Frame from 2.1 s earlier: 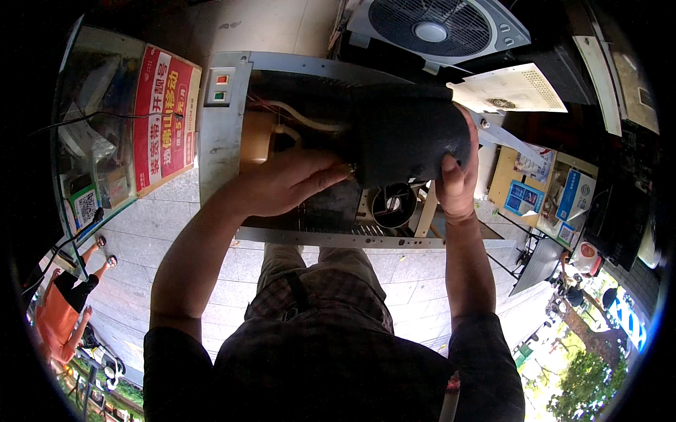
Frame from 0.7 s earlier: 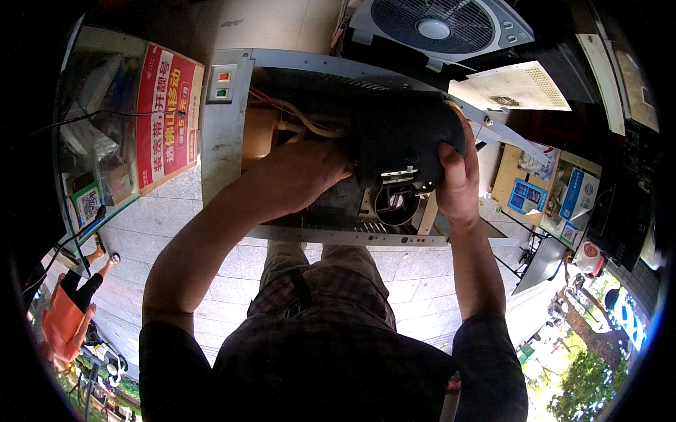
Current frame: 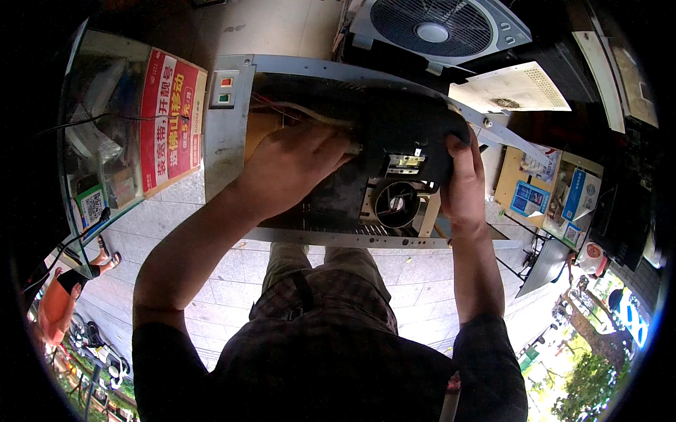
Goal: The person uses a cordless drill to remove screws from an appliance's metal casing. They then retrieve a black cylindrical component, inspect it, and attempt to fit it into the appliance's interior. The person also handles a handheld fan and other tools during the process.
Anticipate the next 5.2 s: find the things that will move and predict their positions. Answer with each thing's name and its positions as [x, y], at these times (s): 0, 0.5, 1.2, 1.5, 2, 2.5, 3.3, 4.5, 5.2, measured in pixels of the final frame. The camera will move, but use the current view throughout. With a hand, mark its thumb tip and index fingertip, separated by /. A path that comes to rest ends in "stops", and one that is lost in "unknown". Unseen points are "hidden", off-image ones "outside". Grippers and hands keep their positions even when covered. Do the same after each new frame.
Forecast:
black foam-wrapped cylindrical tank: [410, 140] [405, 144] [404, 137] [408, 136] [407, 143] [394, 143] [404, 139] [394, 144] [376, 152]
left hand: [340, 160]/[343, 140] [337, 173]/[342, 150] [346, 172]/[341, 166] [346, 173]/[344, 189] [353, 184]/[341, 181] [340, 184]/[334, 178] [344, 172]/[336, 173] [332, 176]/[328, 168] [356, 190]/[333, 150]
right hand: [452, 140]/[448, 116] [445, 143]/[443, 119] [446, 148]/[449, 110] [453, 150]/[447, 100] [455, 163]/[448, 109] [432, 153]/[435, 111] [446, 156]/[448, 111] [432, 142]/[431, 115] [419, 184]/[425, 152]

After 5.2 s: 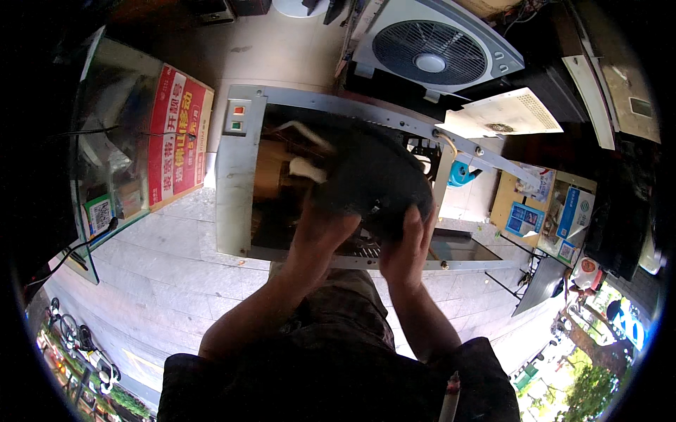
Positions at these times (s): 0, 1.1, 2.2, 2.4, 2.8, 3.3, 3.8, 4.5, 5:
black foam-wrapped cylindrical tank: [375, 181] [299, 258] [279, 259] [280, 267] [280, 278] [289, 283] [269, 275] [270, 276] [275, 271]
yellowish rubber hose: [306, 169] [284, 221] [274, 223] [271, 223] [259, 221] [266, 232] [273, 236] [264, 228] hidden
left hand: [356, 217]/[335, 179] [313, 273]/[271, 227] [293, 281]/[245, 236] [280, 285]/[247, 241] [262, 278]/[250, 241] [269, 277]/[262, 242] [273, 281]/[249, 232] [265, 310]/[231, 271] [249, 304]/[248, 266]
right hand: [413, 211]/[420, 180] [284, 225]/[271, 215] [269, 200]/[271, 200] [269, 199]/[269, 195] [273, 213]/[262, 199] [274, 232]/[254, 228] [282, 235]/[262, 231] [266, 238]/[257, 226] [272, 231]/[253, 221]

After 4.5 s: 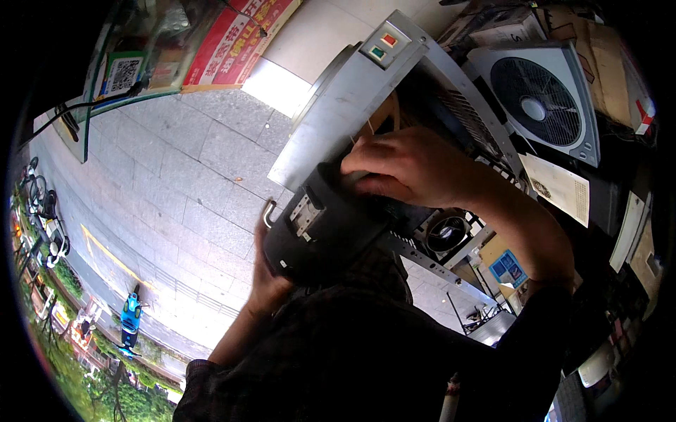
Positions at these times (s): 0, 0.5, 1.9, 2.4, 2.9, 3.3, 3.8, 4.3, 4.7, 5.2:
black foam-wrapped cylindrical tank: [323, 229] [327, 225] [334, 220] [327, 227] [329, 226] [332, 228] [333, 228] [331, 226] [332, 221] [337, 220]
yellowish rubber hose: [353, 177] hidden hidden hidden [376, 183] [373, 183] [372, 189] [374, 183] [371, 176] [367, 168]
left hand: [311, 270]/[267, 201] [291, 255]/[288, 202] [307, 261]/[279, 200] [324, 271]/[281, 209] [332, 272]/[279, 215] [317, 269]/[278, 206] [317, 269]/[287, 205] [317, 268]/[285, 205] [313, 264]/[288, 205] [305, 252]/[299, 207]
right hand: [358, 192]/[351, 173] [359, 185]/[346, 165] [359, 175]/[362, 161] [394, 196]/[395, 186] [402, 173]/[392, 162] [392, 172]/[376, 166] [385, 193]/[369, 178] [382, 197]/[368, 177] [380, 187]/[365, 168] [377, 175]/[366, 165]

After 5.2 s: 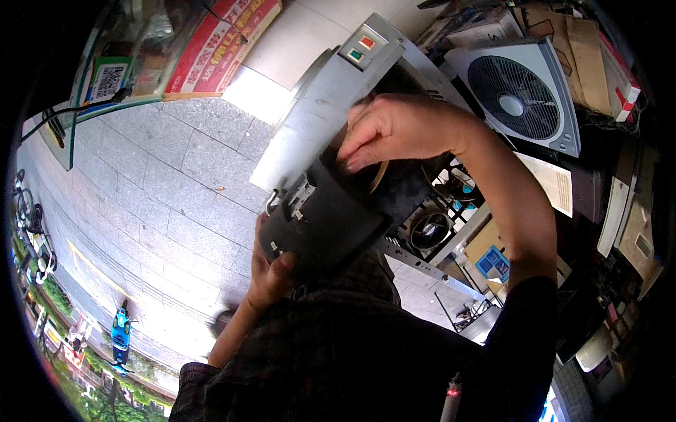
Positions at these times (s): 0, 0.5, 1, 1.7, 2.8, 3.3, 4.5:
black foam-wrapped cylindrical tank: [320, 222] [326, 219] [326, 221] [336, 231] [346, 234] [322, 222] [467, 175]
yellowish rubber hose: [346, 168] [350, 166] [352, 168] [387, 160] [395, 152] [411, 146] [384, 170]
left hand: [289, 254]/[282, 211] [297, 256]/[285, 210] [303, 262]/[282, 214] [334, 280]/[298, 245] [346, 275]/[311, 240] [310, 271]/[270, 222] [362, 243]/[365, 204]
right hand: [357, 174]/[345, 165] [360, 165]/[351, 161] [361, 167]/[350, 162] [400, 194]/[396, 188] [397, 178]/[387, 189] [428, 133]/[440, 177] [470, 211]/[488, 154]

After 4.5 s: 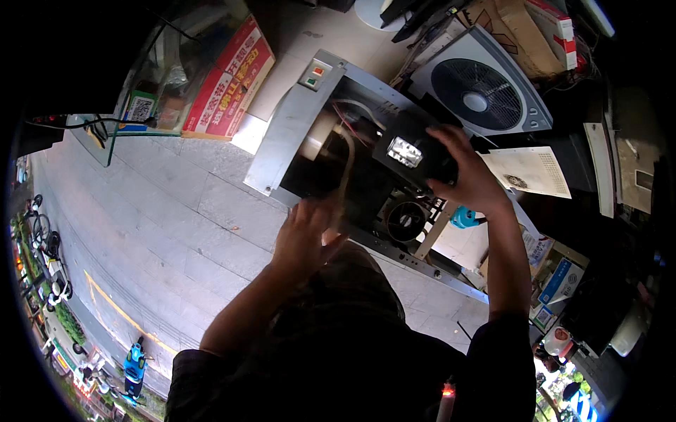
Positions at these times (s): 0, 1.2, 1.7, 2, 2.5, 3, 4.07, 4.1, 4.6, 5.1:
yellowish rubber hose: [348, 167] [388, 153] [385, 164] [377, 166] [382, 174] [368, 165] hidden hidden hidden hidden
lit cigarette: [447, 403] [447, 403] [495, 369] [492, 295] [410, 311] [359, 315] hidden hidden [207, 307] outside
left hand: [340, 236]/[333, 195] [393, 162]/[400, 145] [397, 193]/[404, 179] [384, 192]/[398, 178] [383, 200]/[404, 188] [372, 203]/[382, 185] [205, 280]/[199, 273] [207, 280]/[202, 274] [208, 313]/[204, 309] [219, 267]/[218, 266]
right hand: [430, 188]/[429, 132] [465, 367]/[450, 320] [539, 406]/[548, 370] [494, 317]/[493, 303] [369, 330]/[365, 334] [358, 321]/[357, 320] [360, 298]/[362, 303] [363, 296]/[364, 301] [207, 335]/[205, 321] outside

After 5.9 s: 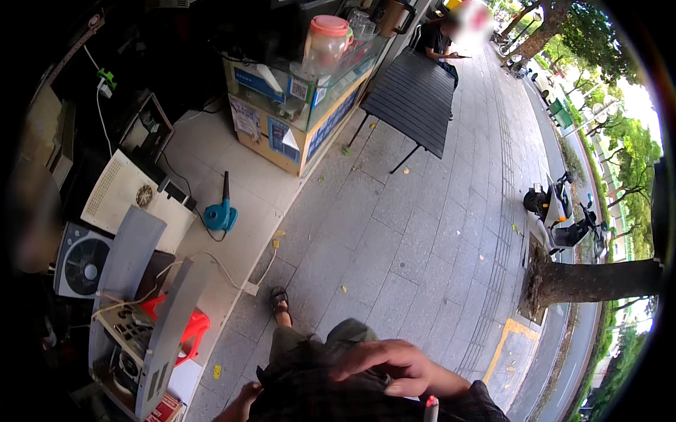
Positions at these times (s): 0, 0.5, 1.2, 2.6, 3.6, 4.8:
brown electric kettle with black lid: [395, 17] [395, 17] [395, 17] [428, 80] [323, 207] [115, 296]
left hand: [260, 387]/[258, 388] [260, 304]/[256, 296] [287, 241]/[287, 243] [379, 62]/[395, 67] [355, 306]/[354, 307] [145, 399]/[142, 397]
right hand: [391, 388]/[357, 371] [398, 215]/[390, 208] [411, 58]/[408, 59] [453, 87]/[452, 88] [353, 182]/[351, 177] [109, 286]/[105, 282]

